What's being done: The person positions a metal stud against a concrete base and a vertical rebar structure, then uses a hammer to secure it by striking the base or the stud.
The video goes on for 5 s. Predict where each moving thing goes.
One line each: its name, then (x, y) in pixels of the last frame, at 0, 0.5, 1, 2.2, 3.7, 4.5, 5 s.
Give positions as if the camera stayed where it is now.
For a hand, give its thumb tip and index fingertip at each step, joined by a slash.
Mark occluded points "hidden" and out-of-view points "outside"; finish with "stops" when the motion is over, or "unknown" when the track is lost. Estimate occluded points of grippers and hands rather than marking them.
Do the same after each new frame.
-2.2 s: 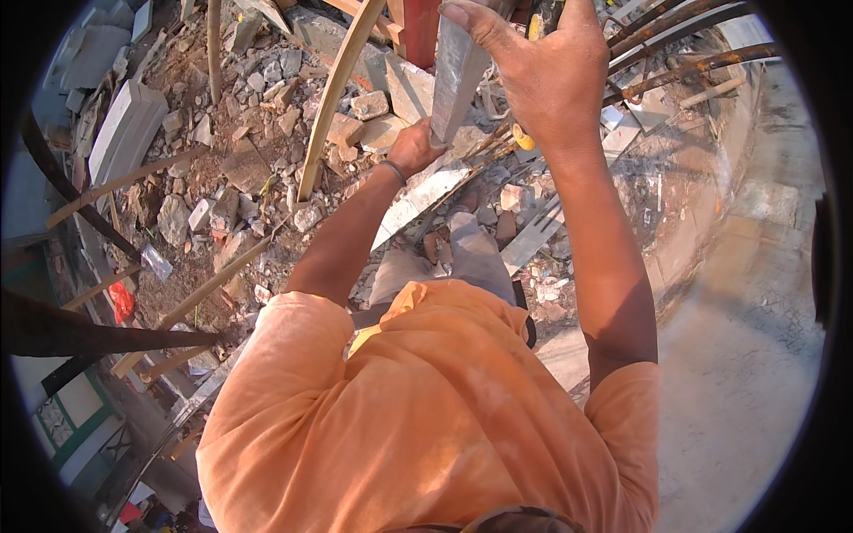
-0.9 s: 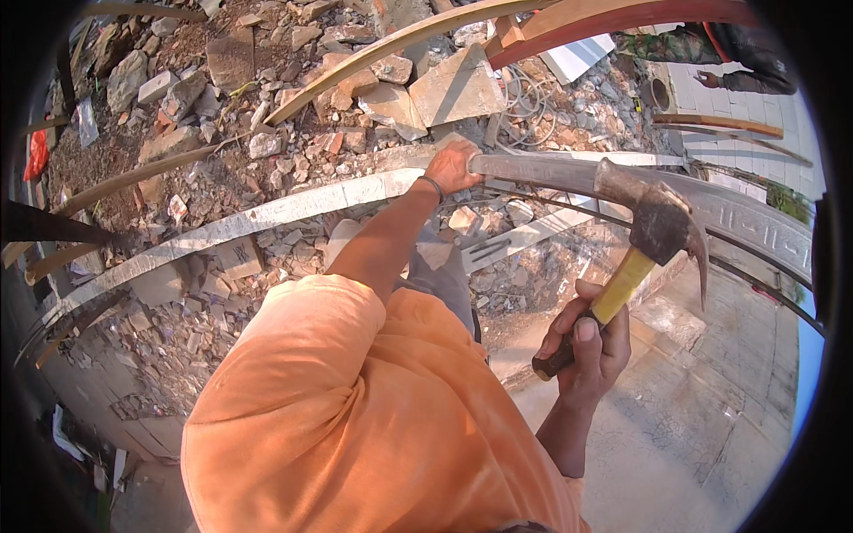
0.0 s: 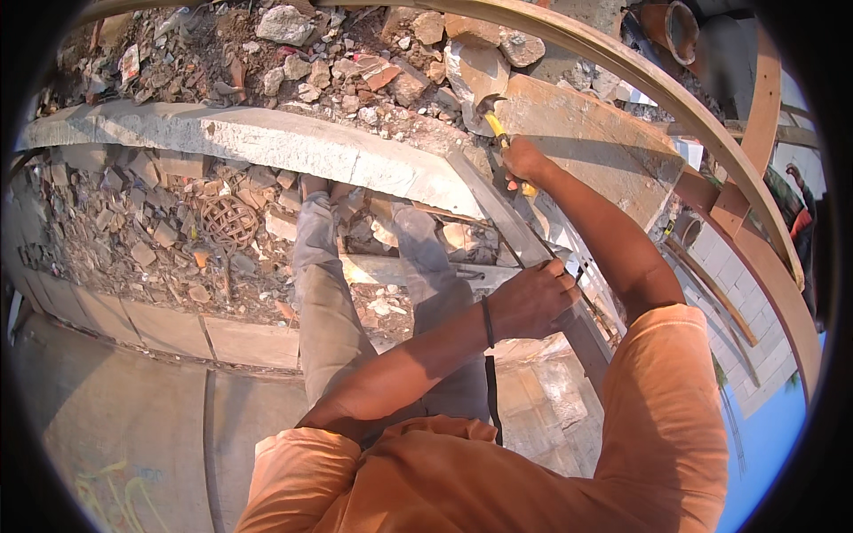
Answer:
yellow-handled claw hammer: (503, 139) (489, 152) (472, 161) (497, 146) (475, 120) (426, 94) (426, 94)
long silver metal stud: (549, 273) (551, 260) (549, 259) (554, 270) (545, 269) (501, 220) (510, 217)
white and tan broken block chunk: (475, 73) (475, 73) (475, 73) (475, 73) (475, 73) (473, 55) (484, 72)
flat orange-brown brick piece: (472, 27) (472, 27) (472, 27) (472, 27) (472, 27) (472, 27) outside
left hand: (557, 318)/(573, 292) (563, 308)/(579, 279) (563, 314)/(577, 273) (514, 201)/(526, 224) (508, 205)/(520, 222) (505, 221)/(520, 226) (505, 215)/(519, 229)
right hand: (501, 154)/(505, 158) (478, 172)/(497, 161) (478, 180)/(494, 175) (501, 159)/(507, 169) (487, 147)/(495, 139) (441, 65)/(481, 63) (538, 7)/outside

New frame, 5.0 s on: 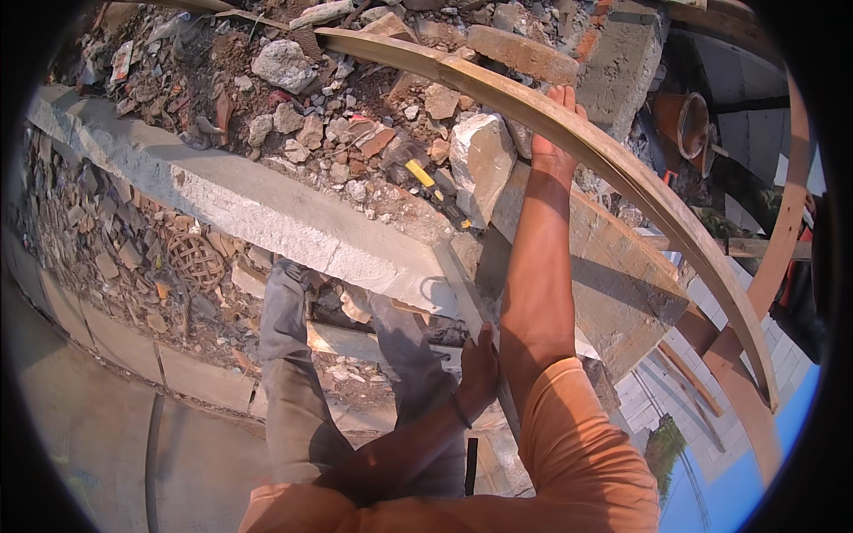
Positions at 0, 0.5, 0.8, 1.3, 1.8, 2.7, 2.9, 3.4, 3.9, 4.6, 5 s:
yellow-handled claw hammer: (426, 181) (426, 181) (426, 181) (426, 181) (426, 181) (426, 181) (426, 181) (422, 177) (496, 215) (487, 241) (479, 248)
long silver metal stud: (482, 326) (496, 356) (508, 370) (506, 368) (504, 377) (506, 386) (493, 383) (488, 353) (510, 383) stops
white and tan broken block chunk: (481, 163) (465, 163) (474, 138) (488, 147) (542, 39) hidden hidden hidden hidden hidden hidden
large flat tan slab: (602, 273) (602, 273) (602, 273) (602, 273) (577, 249) (604, 74) (488, 116) stops
right hand: (556, 97)/(560, 80) (451, 126)/(487, 112) (442, 135)/(490, 132) (508, 123)/(531, 116) (514, 175)/(521, 160) (667, 65)/(676, 73) (538, 133)/(550, 115) (432, 186)/(440, 171) (488, 217)/(494, 221) (479, 238)/(478, 245) (473, 251)/(475, 259)

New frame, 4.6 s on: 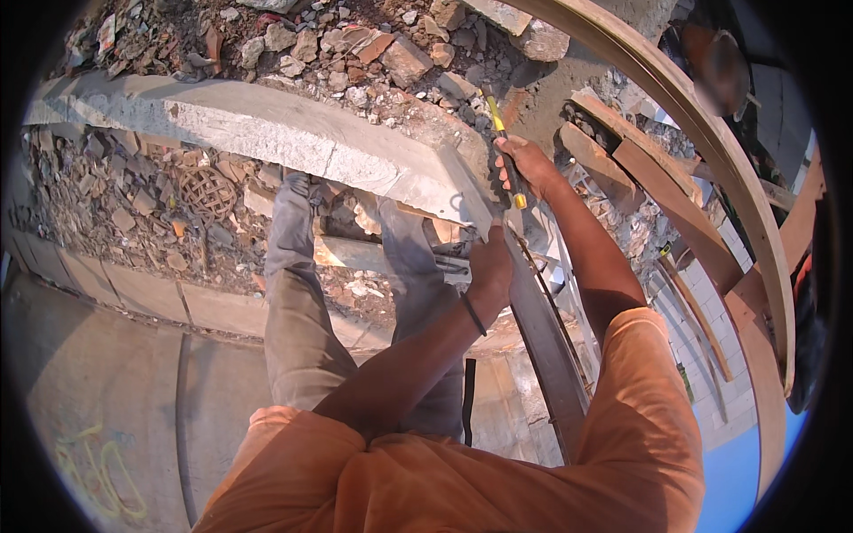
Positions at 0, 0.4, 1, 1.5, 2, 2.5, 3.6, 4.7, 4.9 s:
yellow-handled claw hammer: (503, 140) (498, 150) (519, 110) (496, 137) (494, 137) (507, 114) (520, 103) (510, 119) (489, 143)
right hand: (499, 143)/(499, 150) (494, 157)/(496, 166) (501, 124)/(506, 141) (497, 137)/(499, 154) (488, 142)/(493, 158) (497, 128)/(500, 146) (505, 121)/(507, 136) (507, 129)/(512, 149) (483, 152)/(494, 170)

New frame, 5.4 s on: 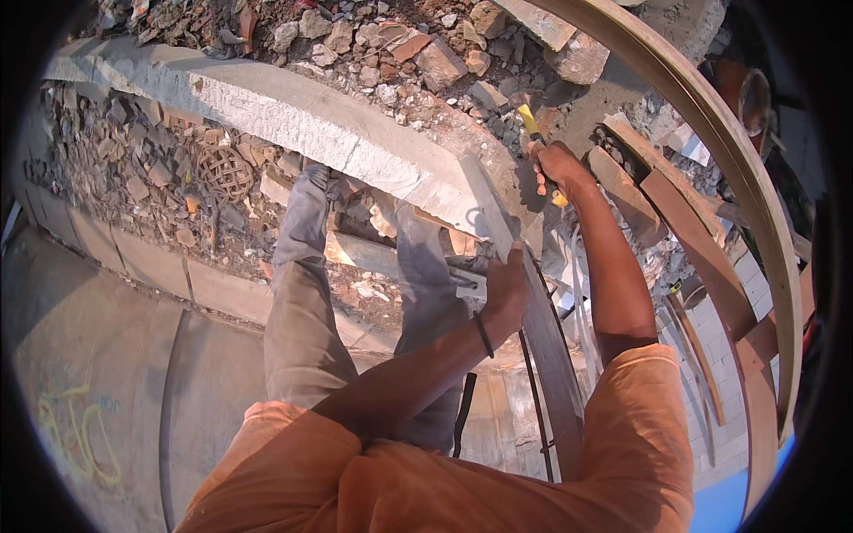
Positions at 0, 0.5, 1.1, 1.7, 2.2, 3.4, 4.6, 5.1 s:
yellow-handled claw hammer: (536, 136) (557, 134) (535, 142) (522, 156) (561, 122) (521, 166) (549, 130) (529, 155)
right hand: (530, 145)/(533, 163) (533, 152)/(538, 174) (527, 151)/(531, 169) (520, 159)/(528, 180) (533, 143)/(537, 163) (524, 166)/(534, 186) (529, 151)/(532, 173) (522, 167)/(526, 187)

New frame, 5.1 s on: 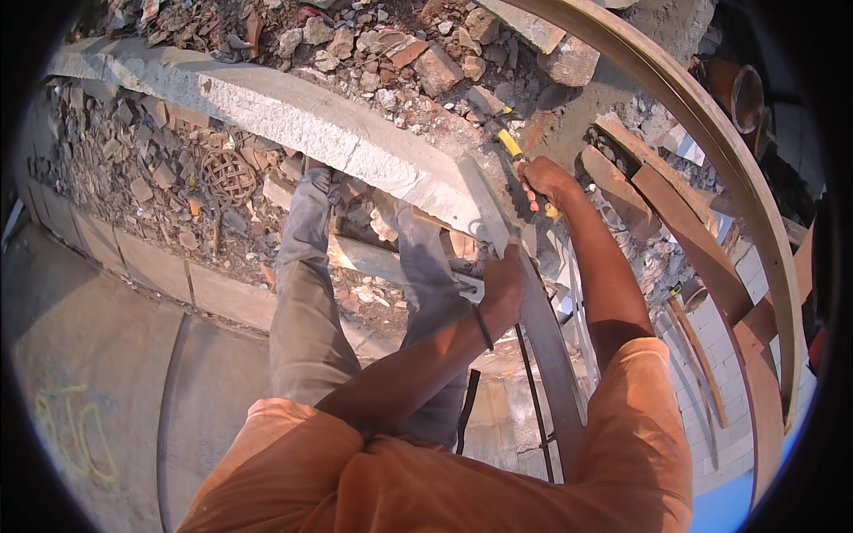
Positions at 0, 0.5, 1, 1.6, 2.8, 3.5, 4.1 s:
yellow-handled claw hammer: (518, 156) (515, 134) (430, 239) (390, 328) outside outside outside
long silver metal stud: (538, 320) (530, 313) (591, 439) stops
rusty rebar column cage: (536, 406) (536, 406) (536, 406) (536, 406) hidden (595, 525) outside
left hand: (512, 234)/(518, 260) (511, 245)/(518, 262) (287, 231)/(297, 227) unknown
right hand: (512, 169)/(517, 187) (518, 152)/(517, 162) (418, 286)/(420, 271) (396, 348)/(387, 345) outside unknown

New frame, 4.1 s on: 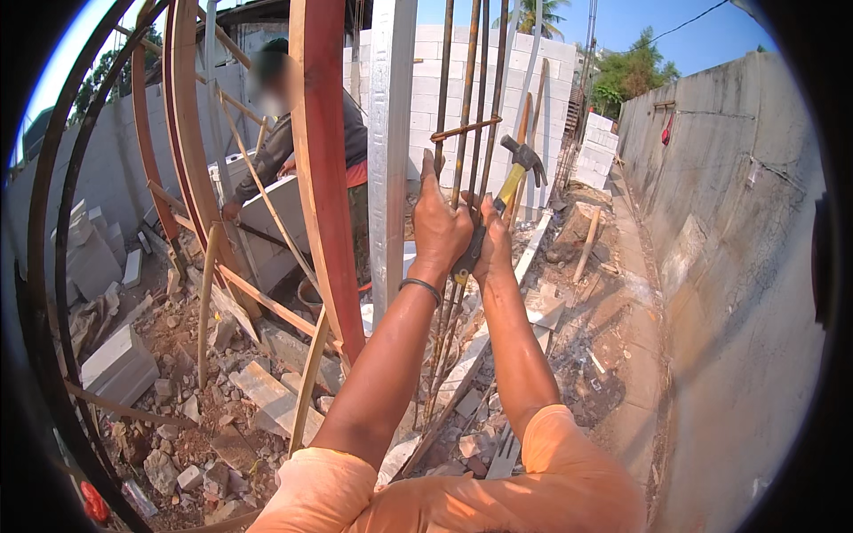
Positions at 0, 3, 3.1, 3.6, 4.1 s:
yellow-handled claw hammer: (504, 197) hidden (485, 45) (479, 43) (492, 41)
rusty rebar column cage: (464, 173) (424, 250) (424, 150) (408, 53) (415, 55)
left hand: (462, 206)/(424, 159) (441, 49)/(408, 22) (443, 70)/(413, 31) (423, 50)/(401, 15) (421, 32)/(405, 11)
right hand: (491, 197)/(466, 196) (452, 22)/(431, 30) (472, 23)/(451, 30) (463, 23)/(447, 35) (478, 24)/(460, 28)

